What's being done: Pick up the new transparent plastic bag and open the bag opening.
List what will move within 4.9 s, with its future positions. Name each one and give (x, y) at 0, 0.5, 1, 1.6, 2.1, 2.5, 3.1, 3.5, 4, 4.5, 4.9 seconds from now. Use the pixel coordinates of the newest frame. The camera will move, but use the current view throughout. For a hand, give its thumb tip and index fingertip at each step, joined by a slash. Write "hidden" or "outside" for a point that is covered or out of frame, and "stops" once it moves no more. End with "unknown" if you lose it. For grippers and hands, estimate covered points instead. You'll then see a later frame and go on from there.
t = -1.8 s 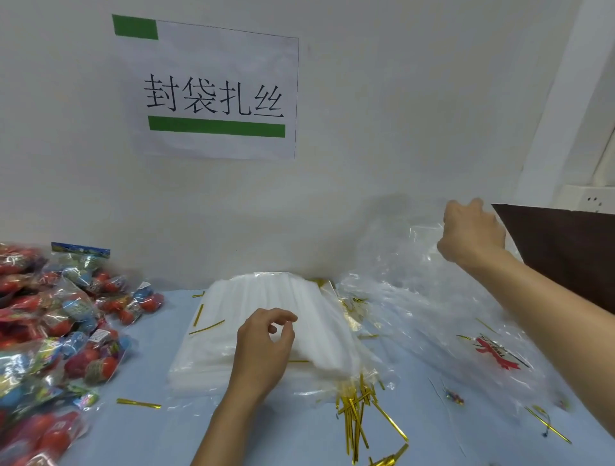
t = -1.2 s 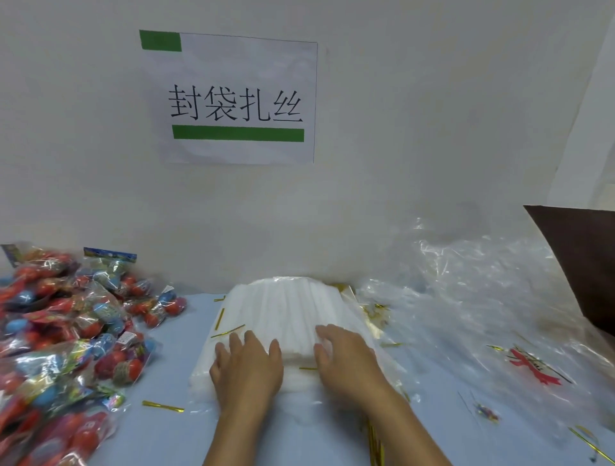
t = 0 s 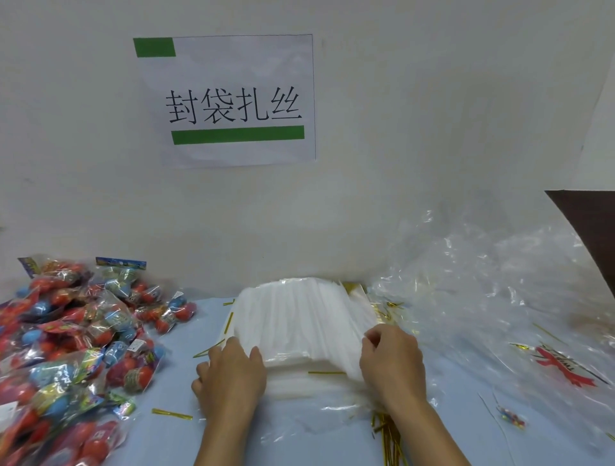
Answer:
new transparent plastic bag: hidden hidden (302, 329) (311, 329) (319, 329) (322, 330) (326, 329) (322, 329) (336, 336) stops
left hand: (251, 343)/(231, 338) (310, 324)/(310, 301) (335, 353)/(342, 334) (331, 348)/(335, 324) (324, 347)/(337, 322) (325, 350)/(337, 329) (326, 344)/(335, 322) (334, 346)/(328, 306) (315, 343)/(333, 330) (311, 346)/(322, 315) (323, 338)/(327, 318)
right hand: (371, 337)/(363, 341) (356, 333)/(344, 330) (383, 342)/(380, 345) (360, 334)/(353, 345) (392, 333)/(377, 317) (389, 351)/(387, 353) (359, 321)/(349, 321) (332, 321)/(324, 304) (377, 354)/(372, 361) (339, 340)/(343, 318) (350, 337)/(348, 320)

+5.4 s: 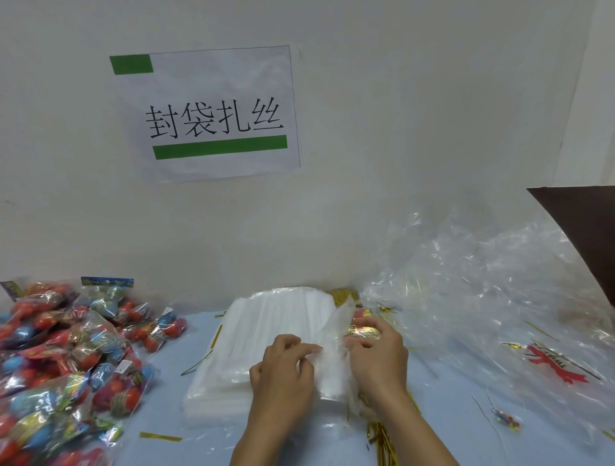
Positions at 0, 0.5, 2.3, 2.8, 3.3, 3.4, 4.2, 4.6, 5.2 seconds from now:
new transparent plastic bag: (330, 346) (329, 342) (339, 304) (327, 348) (338, 339) (336, 337) (336, 342) (304, 336) (302, 343)
left hand: (302, 354)/(325, 347) (303, 347)/(310, 339) (281, 322)/(269, 320) (266, 329)/(234, 325) (251, 327)/(238, 323) (253, 320)/(240, 321) (284, 324)/(287, 337) (260, 332)/(270, 328) (227, 332)/(233, 314)
right hand: (350, 344)/(351, 325) (354, 325)/(376, 315) (359, 287)/(372, 262) (384, 289)/(382, 292) (401, 305)/(429, 277) (400, 301)/(425, 275) (288, 334)/(288, 343) (327, 308)/(332, 295) (324, 322)/(332, 314)

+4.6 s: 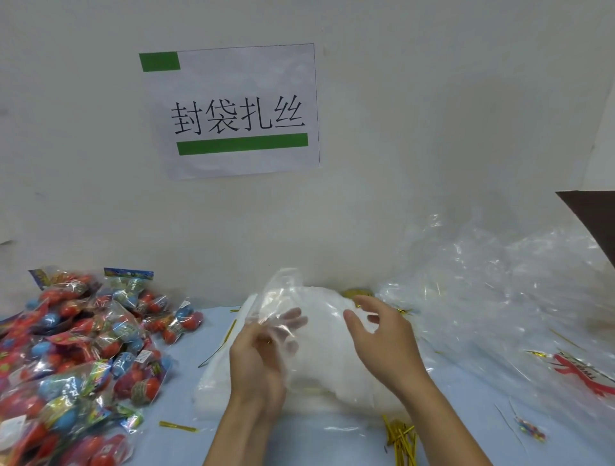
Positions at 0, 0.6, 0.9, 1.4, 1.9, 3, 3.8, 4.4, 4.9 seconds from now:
new transparent plastic bag: (322, 334) (320, 341) (346, 341) (338, 338) (339, 349) (337, 341) (332, 338) (329, 344) (329, 349)
left hand: (279, 329)/(289, 325) (246, 327)/(253, 309) (234, 325)/(220, 318) (328, 331)/(325, 321) (326, 340)/(331, 339) (289, 321)/(292, 326) (282, 339)/(281, 311) (302, 344)/(279, 298) (304, 338)/(287, 291)
right hand: (346, 308)/(350, 294) (344, 321)/(350, 313) (401, 299)/(436, 291) (347, 328)/(368, 301) (322, 331)/(346, 309) (377, 336)/(369, 313) (371, 318)/(365, 303) (361, 338)/(357, 315) (367, 339)/(360, 311)

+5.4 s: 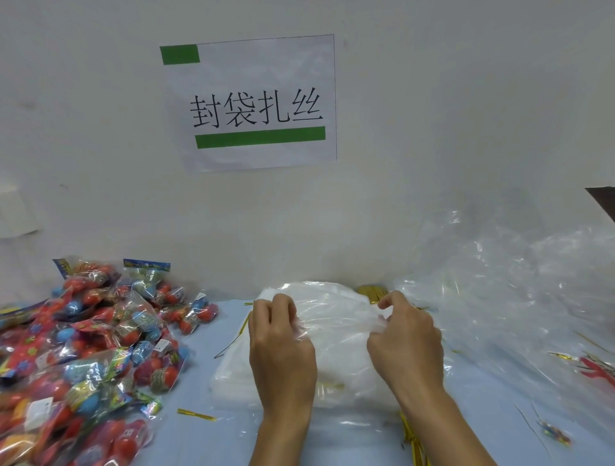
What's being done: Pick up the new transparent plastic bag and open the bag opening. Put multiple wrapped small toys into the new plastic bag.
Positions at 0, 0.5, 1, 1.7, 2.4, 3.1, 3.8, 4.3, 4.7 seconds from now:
new transparent plastic bag: (342, 346) (344, 349) (348, 336) (391, 355) (409, 353) stops
toy egg packet with dark blue-green header: (158, 366) (158, 366) (158, 366) (158, 366) (174, 355) (189, 321) (335, 312) stops
toy egg packet with red header: (194, 313) (194, 313) (194, 313) (194, 313) (194, 313) (194, 313) (194, 313) (194, 313) (211, 311)
left hand: (288, 330)/(297, 314) (279, 340)/(291, 330) (331, 310)/(293, 291) (200, 319)/(198, 318) (193, 382)/(193, 355) (185, 328)/(202, 313) (309, 284)/(331, 291) (224, 314)/(227, 308) (198, 321)/(198, 303)
right hand: (388, 332)/(380, 303) (391, 337)/(381, 310) (369, 315)/(363, 302) (412, 329)/(439, 304) (414, 309)/(396, 301) (308, 325)/(293, 298) (327, 304)/(320, 309) (336, 302)/(331, 321) (332, 300)/(326, 317)

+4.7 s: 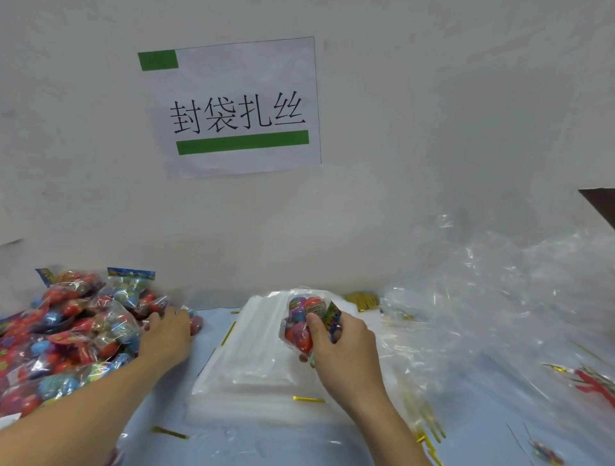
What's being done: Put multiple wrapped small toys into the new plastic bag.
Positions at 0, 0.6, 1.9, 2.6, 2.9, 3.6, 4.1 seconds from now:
new transparent plastic bag: (399, 365) (399, 365) (399, 365) (399, 365) (379, 362) (377, 349) (369, 356)
toy egg packet with dark blue-green header: (308, 324) (310, 328) (296, 354) (294, 360) (365, 306) (425, 287) (366, 305)
toy egg packet with red header: (184, 323) (206, 278) (218, 333) (192, 349) (322, 292) (407, 265) (331, 300)
left hand: (181, 331)/(183, 312) (198, 273)/(213, 270) (283, 312)/(271, 303) (276, 311)/(283, 305) (297, 304)/(302, 293) (302, 336)/(315, 332) (300, 325)/(275, 310)
right hand: (312, 310)/(305, 328) (313, 310)/(306, 324) (299, 311)/(291, 308) (273, 325)/(272, 315) (352, 280)/(345, 274) (411, 253)/(409, 250) (348, 292)/(356, 277)

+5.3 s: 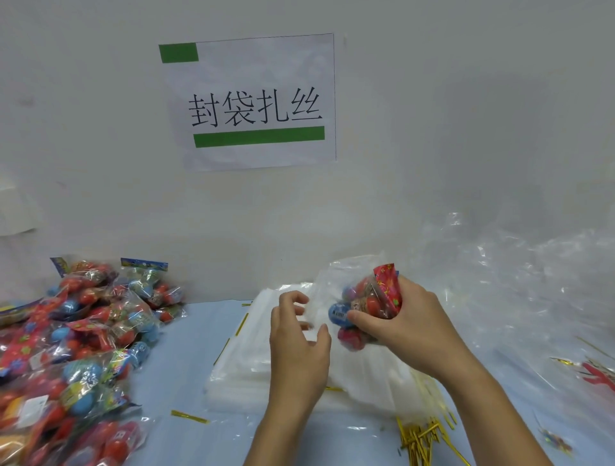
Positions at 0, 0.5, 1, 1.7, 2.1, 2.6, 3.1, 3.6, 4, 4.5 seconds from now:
new transparent plastic bag: (360, 331) (355, 322) (353, 321) (351, 316) (337, 315) (341, 299) (345, 298) (334, 298) (341, 299) (354, 314)
toy egg packet with dark blue-green header: (373, 312) (369, 306) (373, 302) (367, 305) (337, 325) (355, 299) (372, 301) (348, 301) (352, 302) (359, 307)
toy egg packet with red header: (363, 306) (363, 296) (365, 294) (366, 298) (337, 317) (343, 291) (366, 292) (336, 288) (345, 290) (351, 299)
left hand: (324, 321)/(313, 301) (332, 318)/(314, 307) (309, 317)/(314, 322) (323, 322)/(325, 320) (316, 295)/(322, 291) (286, 291)/(279, 286) (302, 306)/(318, 311) (303, 286)/(328, 287) (354, 311)/(348, 311) (369, 332)/(354, 323)
right hand: (346, 316)/(358, 296) (346, 299)/(364, 287) (359, 283)/(377, 296) (345, 304)/(367, 293) (320, 339)/(325, 304) (326, 298)/(345, 313) (351, 287)/(369, 305) (323, 303)/(326, 305) (328, 300)/(337, 296) (340, 314)/(346, 312)

